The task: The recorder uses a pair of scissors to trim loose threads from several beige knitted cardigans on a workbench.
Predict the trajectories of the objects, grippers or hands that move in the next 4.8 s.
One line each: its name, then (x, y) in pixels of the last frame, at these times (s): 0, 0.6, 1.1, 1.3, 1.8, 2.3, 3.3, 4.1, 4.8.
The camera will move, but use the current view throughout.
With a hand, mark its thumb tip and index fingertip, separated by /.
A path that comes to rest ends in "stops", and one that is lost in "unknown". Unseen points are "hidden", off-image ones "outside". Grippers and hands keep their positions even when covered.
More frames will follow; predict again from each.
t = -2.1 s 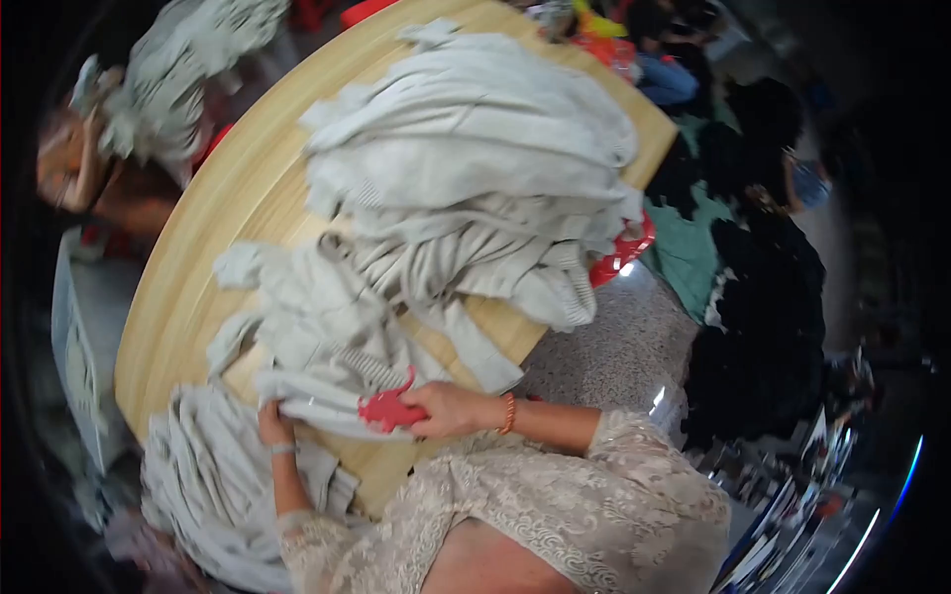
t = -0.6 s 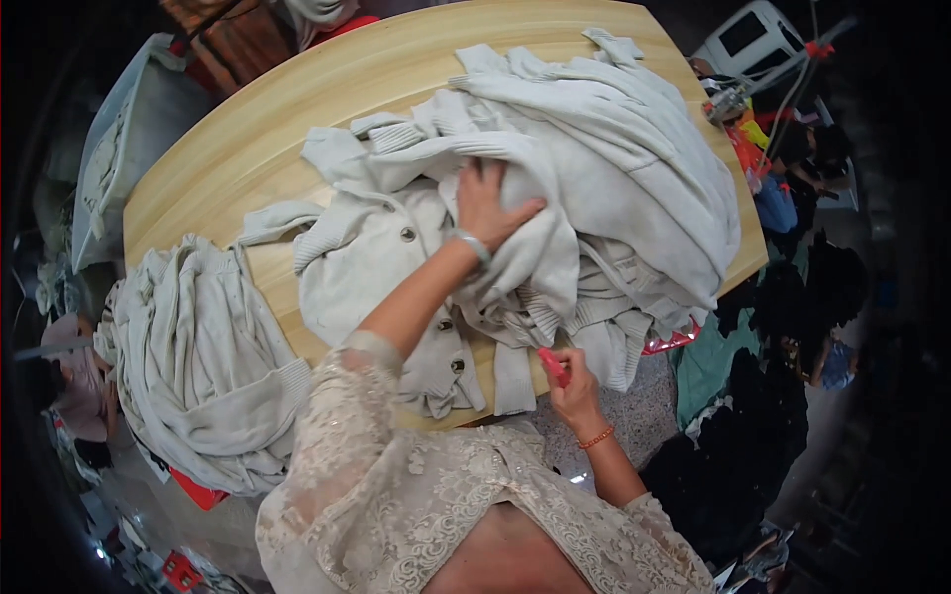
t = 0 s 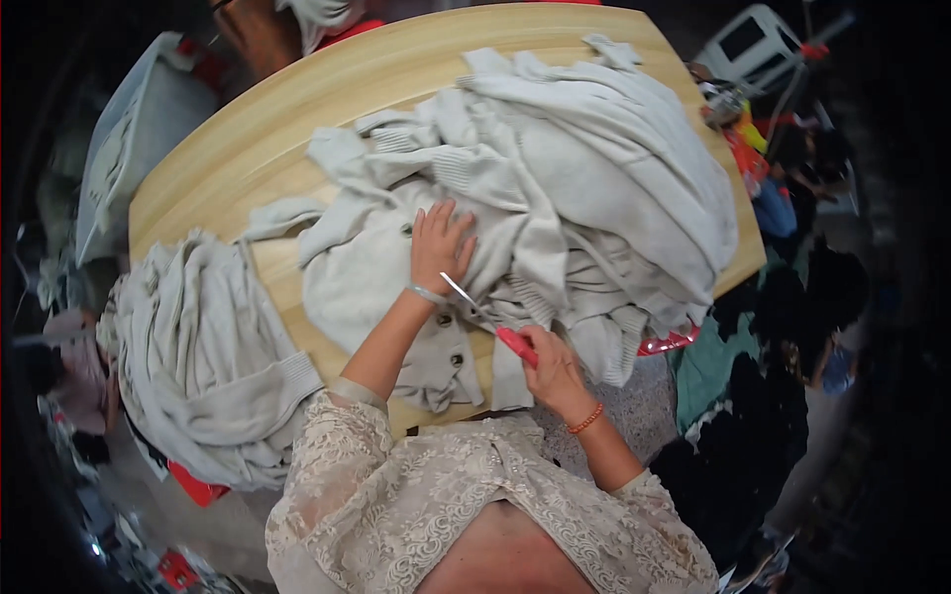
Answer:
red-handled tool with metal nozzle: (513, 342) (390, 264) (462, 337) (430, 298) (487, 400) (486, 412) (386, 302) (446, 262) (408, 312)
beige knitted cardigan: (383, 273) (352, 301) (352, 301) (344, 284) (350, 296) (353, 301) (333, 323) (313, 341) (325, 330)
left hand: (467, 239)/(458, 207) (403, 291)/(389, 255) (404, 265)/(386, 230) (395, 260)/(378, 226) (417, 330)/(415, 298) (431, 389)/(430, 358) (402, 420)/(399, 397) (233, 424)/(213, 422) (393, 393)/(368, 356)
right hand: (524, 354)/(522, 334) (411, 282)/(417, 268) (467, 353)/(472, 332) (443, 321)/(450, 303) (500, 418)/(505, 402) (497, 432)/(501, 417) (404, 320)/(410, 308) (449, 279)/(454, 271) (408, 341)/(426, 337)

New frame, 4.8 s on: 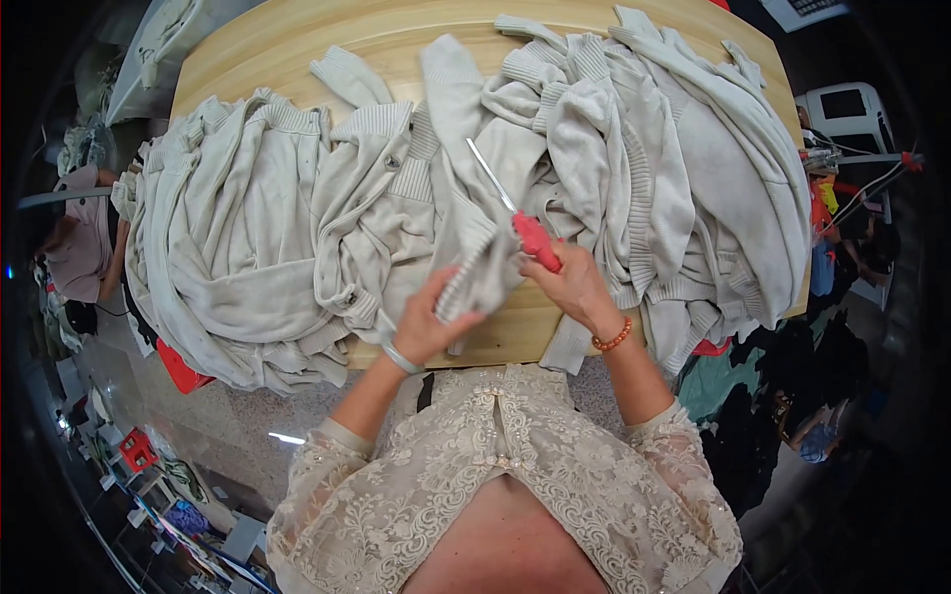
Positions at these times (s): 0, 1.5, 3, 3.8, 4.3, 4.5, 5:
red-handled tool with metal nozzle: (530, 235) (448, 338) (434, 190) (470, 268) (496, 339) (512, 361) (513, 347)
left hand: (480, 315)/(461, 267) (349, 146)/(333, 137) (410, 173)/(393, 141) (411, 198)/(399, 162) (436, 320)/(423, 286) (437, 334)/(429, 304) (429, 306)/(410, 291)
right hand: (523, 265)/(537, 267) (481, 350)/(483, 340) (445, 212)/(459, 201) (484, 290)/(497, 276) (514, 358)/(522, 344) (530, 374)/(534, 360) (535, 359)/(529, 341)

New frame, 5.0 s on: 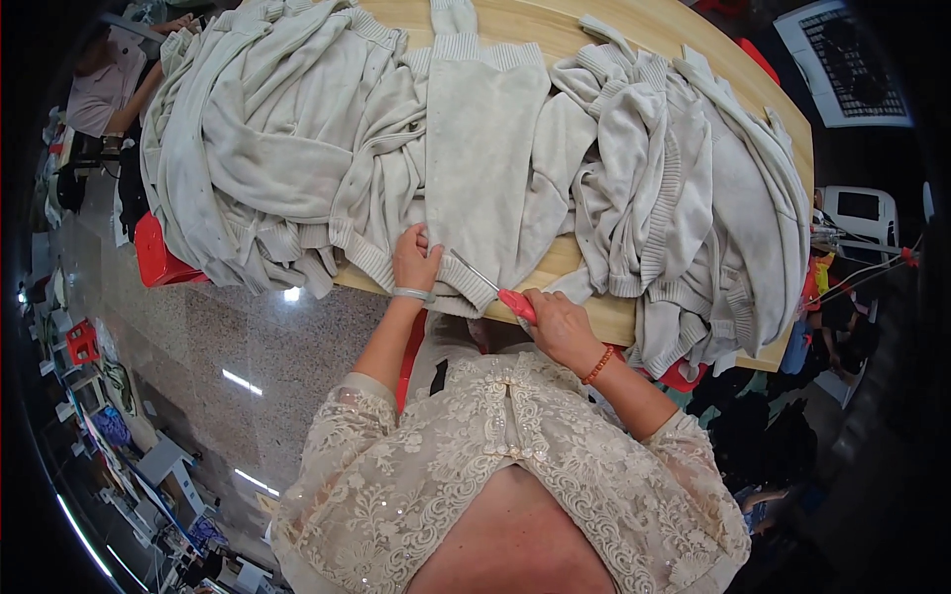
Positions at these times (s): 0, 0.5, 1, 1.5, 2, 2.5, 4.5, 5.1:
red-handled tool with metal nozzle: (513, 301) (516, 279) (496, 236) (504, 217) (492, 118) (531, 239) (561, 240) (654, 276)
beige knitted cardigan: (468, 175) (470, 170) (469, 167) (467, 162) (467, 160) (461, 160) (126, 240) hidden
left hand: (435, 245)/(421, 226) (436, 207)/(421, 186) (426, 187)/(427, 183) (440, 146)/(429, 130) (436, 152)/(437, 146) (452, 183)/(439, 155) unknown
right hand: (531, 319)/(530, 299) (527, 295)/(527, 275) (503, 258)/(513, 254) (514, 237)/(517, 223) (495, 141)/(506, 139) (534, 259)/(539, 246) (559, 254)/(568, 251) (639, 276)/(641, 285)

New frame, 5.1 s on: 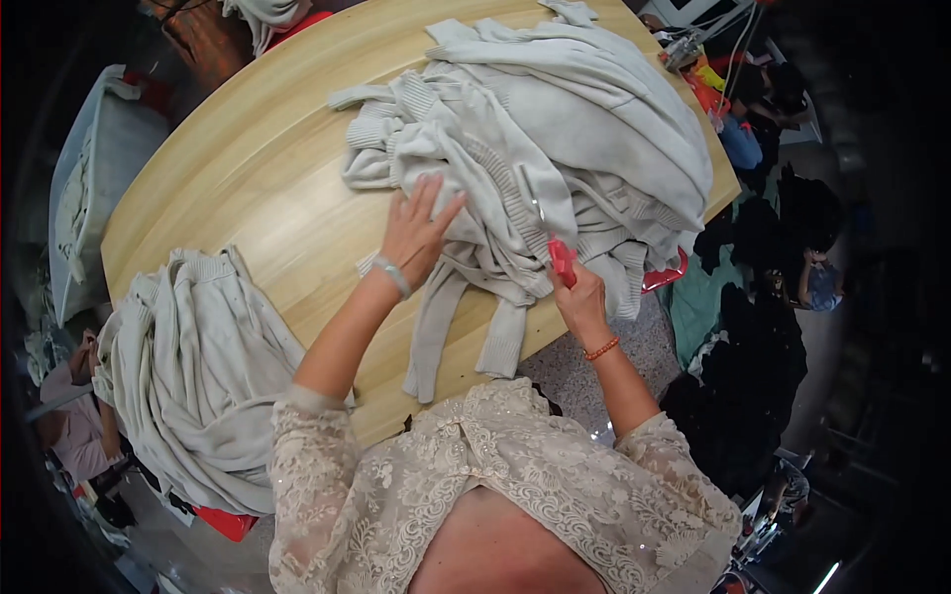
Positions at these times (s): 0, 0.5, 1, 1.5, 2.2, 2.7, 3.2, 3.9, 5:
red-handled tool with metal nozzle: (560, 258) (550, 254) (528, 287) (448, 305) (481, 360) (477, 326) (423, 275) (373, 217) (387, 233)
beige knitted cardigan: (461, 186) (438, 206) (414, 212) (394, 214) (413, 237) (402, 251) (412, 239) (410, 239) (394, 238)
left hand: (436, 233)/(461, 195) (377, 266)/(379, 258) (453, 194)/(447, 186) (440, 311)/(423, 282) (338, 170)/(341, 169) (315, 227)/(319, 227) (335, 191)/(333, 189) (332, 186)/(331, 179) (332, 213)/(340, 207)
right hand: (548, 272)/(556, 273) (547, 269)/(552, 265) (524, 306)/(528, 304) (457, 341)/(459, 304) (501, 367)/(491, 350) (501, 335)/(494, 307) (435, 292)/(438, 277) (381, 236)/(395, 224) (396, 249)/(404, 235)

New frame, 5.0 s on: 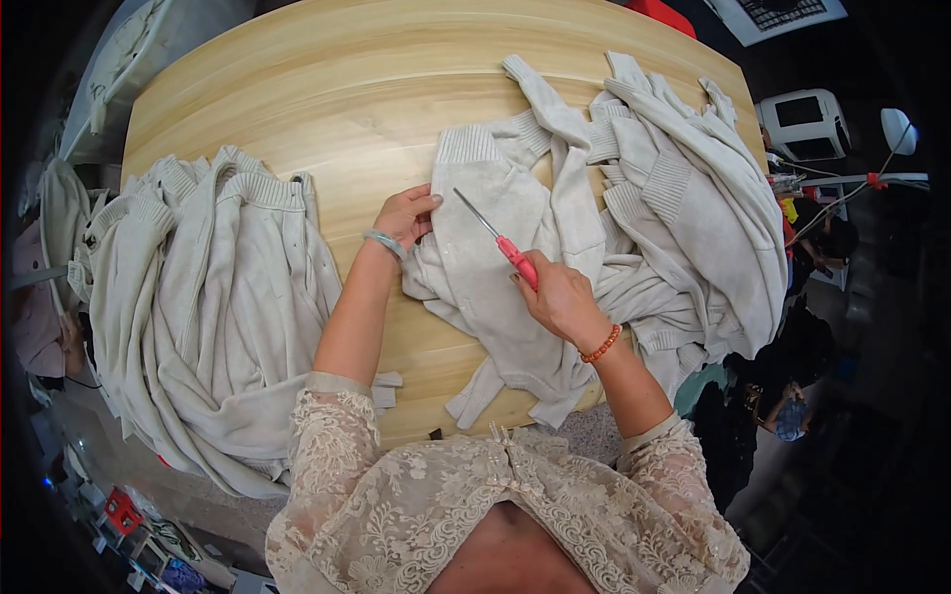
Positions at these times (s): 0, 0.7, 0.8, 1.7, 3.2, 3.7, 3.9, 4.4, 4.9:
red-handled tool with metal nozzle: (513, 255) (513, 293) (535, 299) (539, 354) (577, 416) (608, 361) (570, 334) (582, 399) (600, 448)
beige knitted cardigan: (498, 252) (497, 259) (522, 262) (494, 267) (507, 268) (544, 278) (546, 292) (511, 321) (525, 333)
left hand: (437, 194)/(444, 189) (411, 195)/(405, 185) (427, 228)/(411, 201) (466, 292)/(463, 262) (503, 377)/(494, 361) (502, 342)/(508, 320) (454, 351)/(448, 332) (460, 380)/(415, 341) (433, 177)/(428, 173)
right hand: (519, 278)/(528, 265) (527, 313)/(534, 300) (536, 319)/(542, 304) (550, 375)/(559, 363) (595, 428)/(594, 415) (598, 382)/(611, 370) (566, 362)/(576, 346) (589, 407)/(596, 397) (610, 447)/(615, 434)

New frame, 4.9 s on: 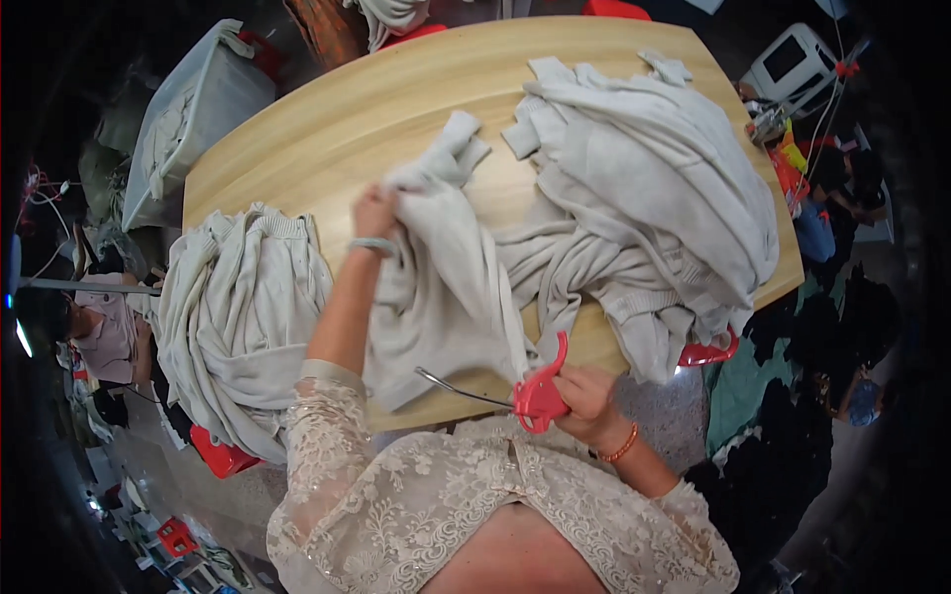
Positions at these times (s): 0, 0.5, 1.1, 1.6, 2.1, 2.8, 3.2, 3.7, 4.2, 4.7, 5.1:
red-handled tool with metal nozzle: (536, 399) (486, 412) (495, 329) (478, 375) (508, 346) (560, 306) (525, 263) (518, 238) (524, 260) (527, 266) (539, 306)
beige knitted cardigan: (443, 282) (408, 289) (416, 291) (408, 288) (432, 272) (435, 274) (436, 270) (435, 269) (427, 268) (428, 259) (421, 257)
left hand: (395, 192)/(394, 191) (329, 290)/(298, 276) (331, 216)/(329, 213) (453, 246)/(463, 211) (433, 160)/(435, 151) (484, 192)/(470, 163) (483, 198)/(478, 170) (479, 194)/(475, 168) (471, 184)/(467, 160) (500, 243)/(496, 216) (486, 225)/(489, 205)
right hand: (553, 402)/(549, 382) (514, 419)/(511, 408) (495, 352)/(505, 335) (485, 395)/(489, 377) (512, 365)/(514, 352) (562, 326)/(576, 301) (532, 278)/(535, 264) (523, 254)/(535, 251) (531, 276)/(535, 260) (532, 282)/(542, 277) (546, 323)/(553, 313)

